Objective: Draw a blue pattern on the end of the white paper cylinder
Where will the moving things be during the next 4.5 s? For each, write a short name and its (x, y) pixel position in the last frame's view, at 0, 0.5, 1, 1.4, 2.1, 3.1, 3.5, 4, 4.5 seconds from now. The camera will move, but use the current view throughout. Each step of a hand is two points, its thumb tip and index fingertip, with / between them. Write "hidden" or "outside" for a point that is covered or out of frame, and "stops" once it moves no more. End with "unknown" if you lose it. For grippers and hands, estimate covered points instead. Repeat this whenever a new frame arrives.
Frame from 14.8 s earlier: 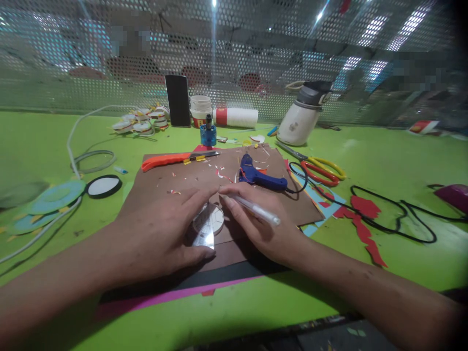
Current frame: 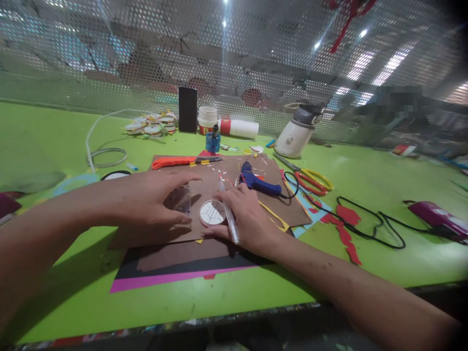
white translucent pen: (229, 214) (232, 214) (240, 209) (277, 187) (260, 198) (256, 201) (230, 217) stops
clear plastic ruler: hidden (186, 203) (191, 211) (203, 215) (205, 223) (203, 219) (201, 221) stops
right hand: (202, 232)/(208, 205) (208, 225)/(206, 202) (212, 215)/(216, 194) (237, 180)/(235, 187) (233, 192)/(235, 206) (221, 195)/(224, 205) (204, 230)/(206, 205) (204, 224)/(204, 212) (204, 224)/(205, 212)

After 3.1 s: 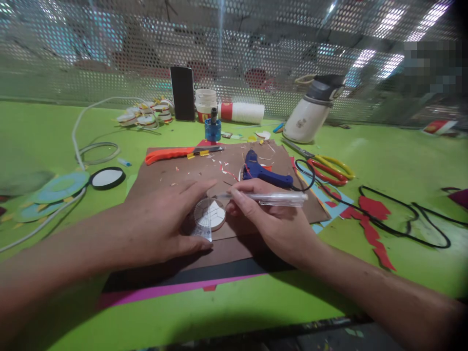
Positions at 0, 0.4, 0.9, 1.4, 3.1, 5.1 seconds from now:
white translucent pen: (263, 198) (233, 215) (233, 215) (232, 214) (268, 195) (255, 196)
left hand: (208, 238)/(221, 192) (205, 238)/(216, 191) (202, 244)/(215, 202) (203, 242)/(221, 195) (202, 246)/(221, 192) (207, 248)/(214, 200)
right hand: (220, 192)/(225, 203) (205, 229)/(205, 202) (204, 223)/(205, 210) (205, 223)/(206, 210) (225, 189)/(217, 187) (212, 194)/(223, 206)

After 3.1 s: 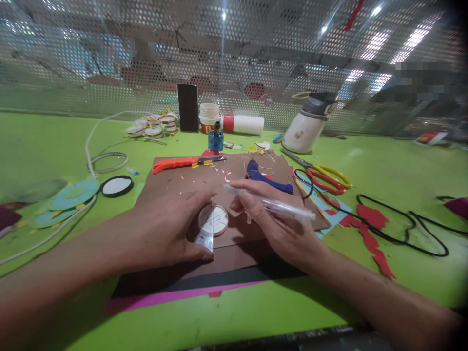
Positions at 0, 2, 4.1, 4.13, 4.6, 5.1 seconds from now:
white translucent pen: (271, 203) (257, 204) (252, 196) (252, 194) (246, 190) (245, 189)
left hand: (206, 253)/(224, 200) (211, 255)/(217, 207) (214, 251)/(213, 215) (214, 251)/(213, 215) (216, 247)/(216, 216) (216, 247)/(222, 209)
right hand: (230, 197)/(222, 195) (218, 201)/(227, 213) (223, 204)/(225, 214) (222, 201)/(227, 213) (221, 196)/(223, 206) (218, 197)/(225, 211)

